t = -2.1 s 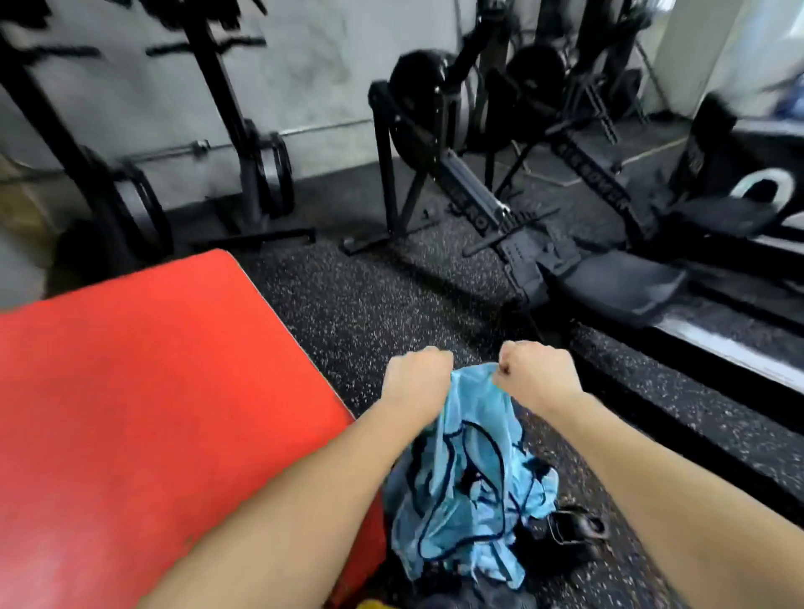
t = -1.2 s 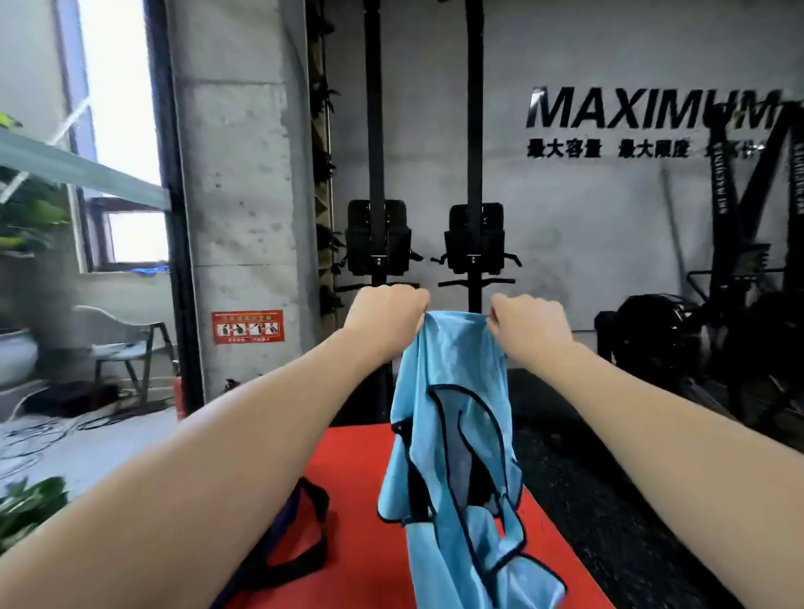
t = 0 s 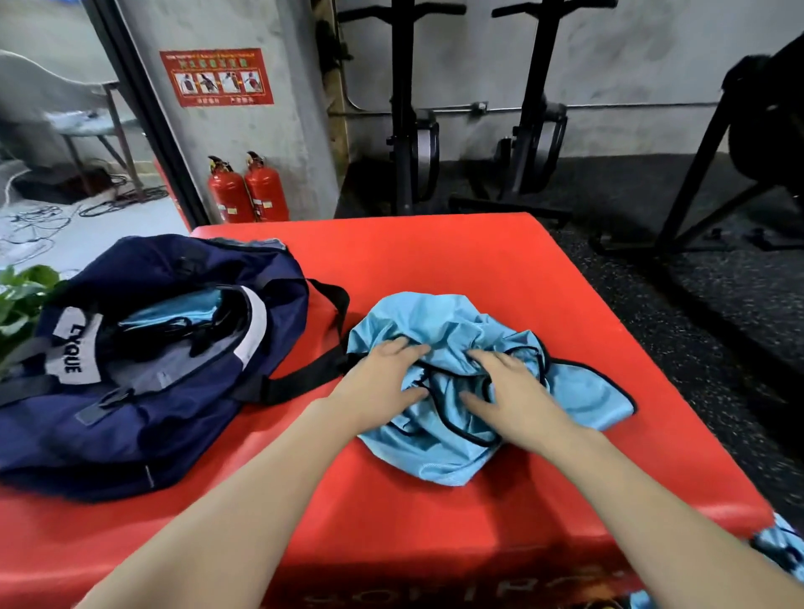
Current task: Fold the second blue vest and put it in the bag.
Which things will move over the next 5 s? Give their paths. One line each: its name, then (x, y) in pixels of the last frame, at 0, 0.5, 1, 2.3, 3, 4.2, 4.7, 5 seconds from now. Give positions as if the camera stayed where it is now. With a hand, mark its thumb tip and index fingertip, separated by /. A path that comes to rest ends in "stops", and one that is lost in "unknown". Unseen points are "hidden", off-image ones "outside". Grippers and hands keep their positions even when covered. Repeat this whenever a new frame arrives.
light blue sports vest with black trim: (452, 377) (450, 380) (457, 376) (434, 342) (463, 392) (456, 375) (451, 370) (472, 372)
left hand: (428, 389)/(425, 341) (387, 351)/(396, 335) (403, 384)/(419, 361) (395, 314)/(370, 272) (387, 336)/(402, 324) (486, 435)/(490, 410) (510, 451)/(497, 385) (455, 377)/(470, 364)
right hand: (460, 391)/(469, 346) (503, 383)/(493, 350) (433, 445)/(442, 432) (456, 335)/(451, 323) (450, 427)/(475, 372) (522, 504)/(496, 444) (491, 413)/(495, 415) (495, 402)/(498, 397)

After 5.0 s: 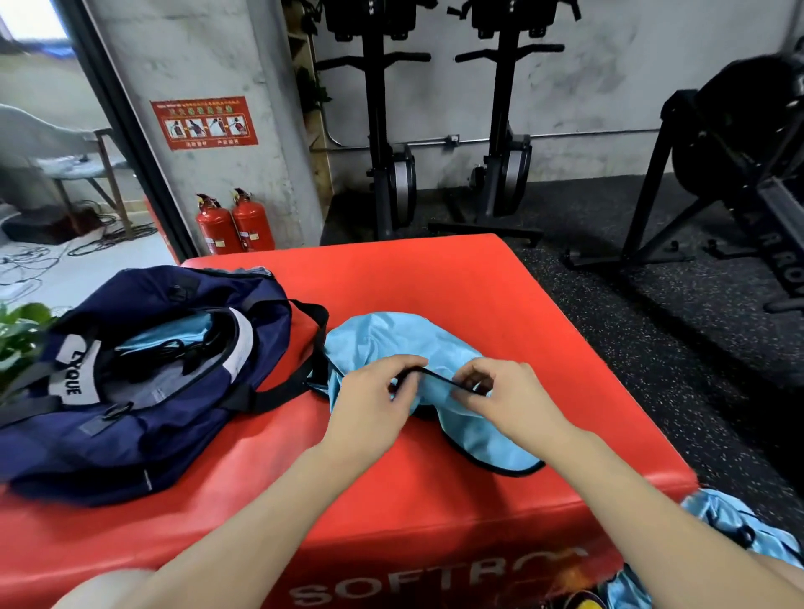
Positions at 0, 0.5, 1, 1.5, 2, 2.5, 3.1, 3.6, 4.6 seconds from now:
light blue sports vest with black trim: (430, 370) (409, 273) (383, 78) (387, 213) (398, 358) (402, 370) (409, 365) (404, 367) (401, 362)
left hand: (414, 375)/(426, 363) (280, 115)/(299, 108) outside outside (307, 304)/(311, 304) (338, 374)/(338, 373) (298, 369)/(331, 372) (287, 389)/(349, 368) (337, 404)/(339, 398)
right hand: (451, 396)/(453, 392) (514, 222)/(517, 213) outside outside (487, 304)/(490, 314) (474, 379)/(475, 366) (345, 396)/(343, 373) (353, 426)/(313, 411) (359, 413)/(362, 407)

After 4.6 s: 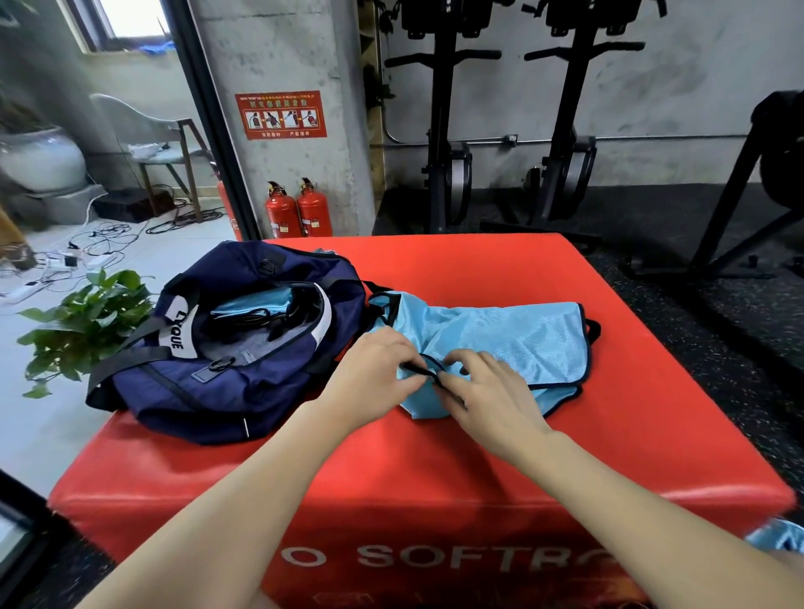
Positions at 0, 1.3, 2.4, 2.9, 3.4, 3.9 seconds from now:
light blue sports vest with black trim: (487, 342) (469, 352) (479, 347) (464, 353) (474, 354) (517, 295)
left hand: (423, 375)/(425, 369) (417, 398)/(420, 393) (430, 404)/(442, 362) (374, 344)/(387, 329) (369, 329)/(379, 328) (362, 160)/(354, 169)
right hand: (444, 386)/(443, 382) (511, 360)/(503, 360) (517, 361)/(514, 371) (532, 374)/(539, 376) (608, 324)/(608, 333) (753, 132)/(748, 159)

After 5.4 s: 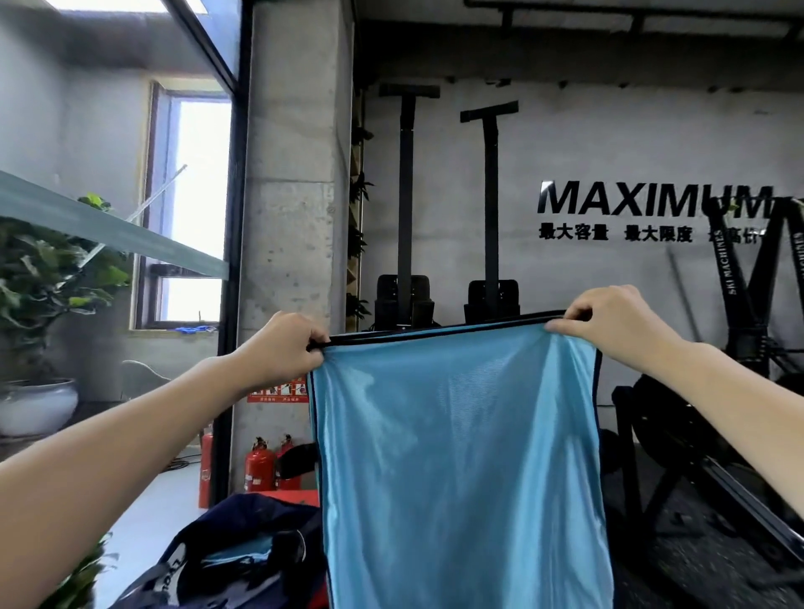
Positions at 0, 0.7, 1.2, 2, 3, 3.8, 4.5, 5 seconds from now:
light blue sports vest with black trim: (459, 483) (445, 488) (447, 491) (441, 495) (430, 420) (438, 535) outside outside
left hand: (312, 355)/(317, 361) (313, 343)/(331, 327) (320, 341)/(326, 329) (302, 334)/(304, 330) (355, 308)/(374, 308) (352, 562)/(372, 563) outside outside
right hand: (547, 325)/(571, 336) (553, 340)/(562, 341) (547, 351)/(572, 346) (554, 337)/(608, 329) (501, 326)/(503, 330) (530, 547)/(530, 562) outside outside

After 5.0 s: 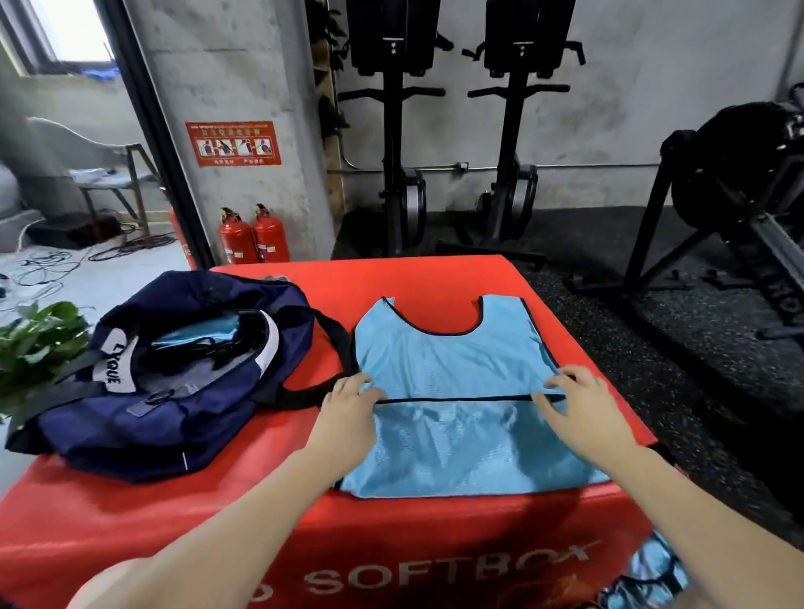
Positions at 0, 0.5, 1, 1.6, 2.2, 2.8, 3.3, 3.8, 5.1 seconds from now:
light blue sports vest with black trim: (462, 402) (458, 401) (455, 408) (459, 378) (447, 353) (451, 354) (449, 356) stops
left hand: (360, 415)/(383, 394) (424, 448)/(410, 402) (382, 349)/(371, 332) (367, 311)/(364, 295) (380, 299)/(375, 287) (380, 292)/(385, 302) (372, 287)/(374, 282) (356, 281)/(356, 276) (343, 286)/(354, 279)
right hand: (538, 404)/(548, 397) (504, 437)/(509, 394) (418, 340)/(427, 331) (378, 307)/(378, 308) (386, 293)/(386, 292) (396, 292)/(398, 303) (401, 287)/(402, 300) (388, 290)/(385, 283) (384, 290)/(396, 294)

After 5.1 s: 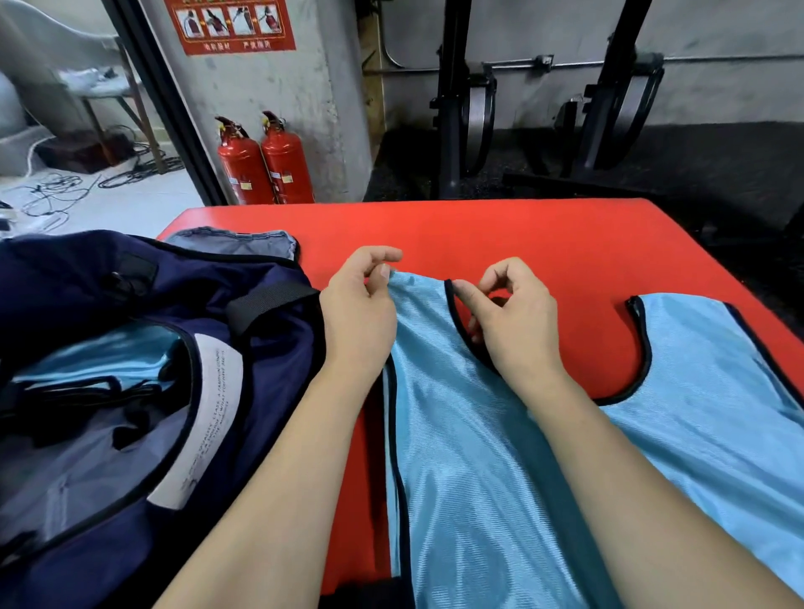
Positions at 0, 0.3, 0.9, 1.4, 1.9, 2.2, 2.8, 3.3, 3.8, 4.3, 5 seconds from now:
light blue sports vest with black trim: (616, 471) (629, 489) outside outside outside outside (602, 573) (616, 540) (583, 479) (584, 485) (665, 544)
left hand: (378, 269)/(400, 256) (377, 304)/(392, 277) (511, 414)/(486, 349) outside/(508, 605) outside outside (389, 440)/(395, 401) (379, 412)/(383, 355) (392, 345)/(377, 277) (459, 548)/(411, 410) (506, 484)/(469, 430)
right hand: (460, 282)/(484, 291) (473, 278)/(471, 277) (629, 370)/(629, 381) outside outside outside outside outside (767, 360)/(793, 320) (758, 484)/(765, 439) outside

